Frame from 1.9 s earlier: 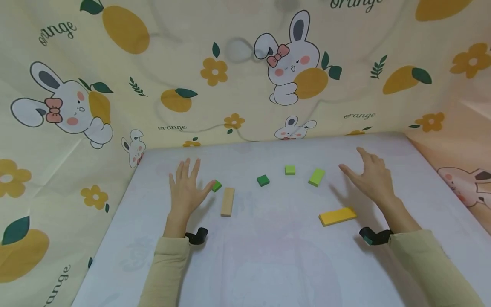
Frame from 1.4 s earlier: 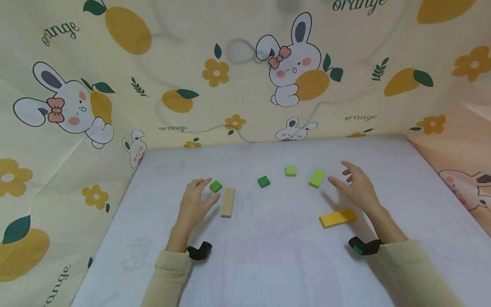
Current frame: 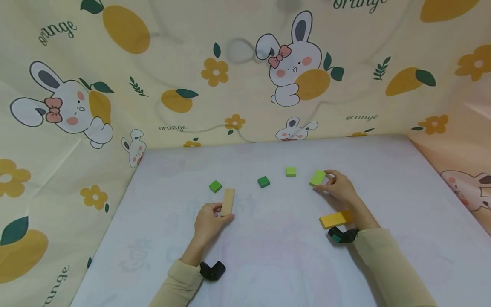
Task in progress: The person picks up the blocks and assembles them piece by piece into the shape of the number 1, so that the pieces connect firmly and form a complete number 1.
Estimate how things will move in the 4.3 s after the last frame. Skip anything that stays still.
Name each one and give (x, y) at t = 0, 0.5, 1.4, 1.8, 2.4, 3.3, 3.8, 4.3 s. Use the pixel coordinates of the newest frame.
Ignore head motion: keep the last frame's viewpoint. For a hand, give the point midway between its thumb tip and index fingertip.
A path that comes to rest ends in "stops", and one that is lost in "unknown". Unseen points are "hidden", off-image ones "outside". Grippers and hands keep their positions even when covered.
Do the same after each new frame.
long natural wood block: (228, 202) (228, 202) (230, 203) (236, 205) (246, 211) (263, 227) (271, 239) (275, 248)
left hand: (232, 210) (232, 211) (230, 212) (234, 214) (242, 219) (258, 233) (265, 241) (269, 249)

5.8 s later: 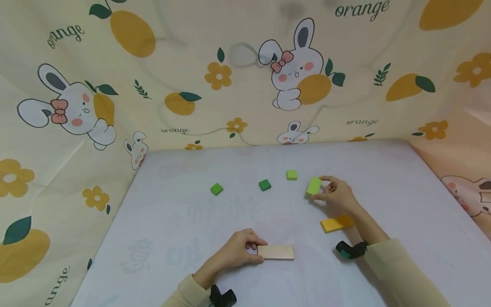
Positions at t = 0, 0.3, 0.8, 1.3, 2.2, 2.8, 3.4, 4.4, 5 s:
light green rectangular block: (313, 187) (311, 190) (307, 197) (299, 209) (285, 223) (277, 228) (275, 232) stops
right hand: (320, 187) (318, 190) (313, 198) (306, 210) (291, 224) (283, 229) (282, 233) (280, 232) (293, 225)

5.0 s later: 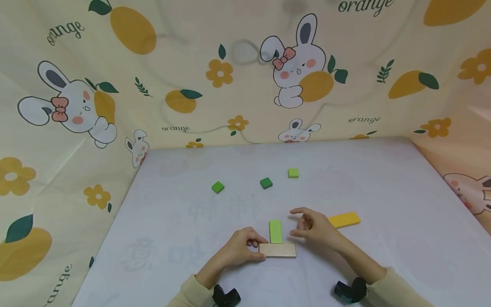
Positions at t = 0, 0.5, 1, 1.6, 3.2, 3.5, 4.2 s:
long yellow block: (343, 220) (343, 220) (343, 220) (340, 220) (335, 214) (331, 213) (315, 207)
right hand: (295, 223) (322, 215) (354, 219) (358, 229) (343, 217) (340, 215) (323, 209)

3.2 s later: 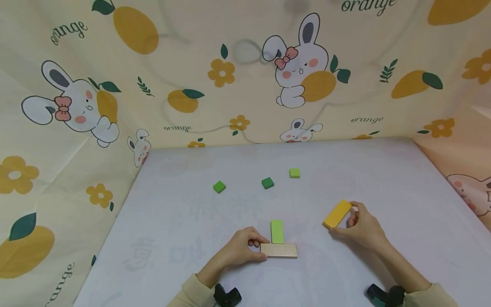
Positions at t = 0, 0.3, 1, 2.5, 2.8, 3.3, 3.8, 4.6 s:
long yellow block: (338, 214) (333, 214) (317, 207) (283, 203) (279, 204) (277, 204) stops
right hand: (345, 218) (341, 216) (325, 210) (290, 202) (286, 204) (284, 203) stops

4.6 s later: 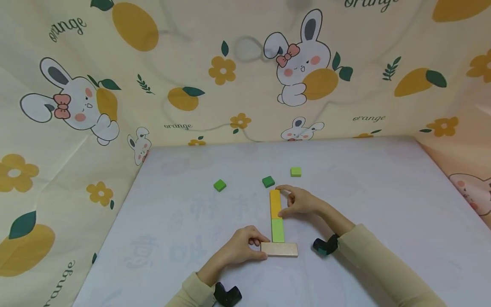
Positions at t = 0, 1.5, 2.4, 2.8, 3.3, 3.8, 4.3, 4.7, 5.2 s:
dark green square block: (269, 182) (268, 181) (272, 181) (275, 182) (278, 183) stops
right hand: (282, 201) (274, 180) (278, 181) (281, 182) (284, 184) (285, 185) (285, 184) (290, 182) (299, 173)

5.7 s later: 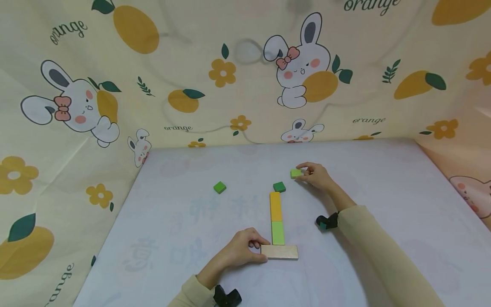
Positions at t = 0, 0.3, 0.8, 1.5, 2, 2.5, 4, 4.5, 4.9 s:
light green square block: (296, 173) (296, 172) (295, 174) (286, 177) (280, 180) (277, 181) (269, 187) stops
right hand: (302, 174) (302, 174) (300, 175) (292, 178) (286, 180) (282, 181) (274, 187) (281, 182) (282, 185)

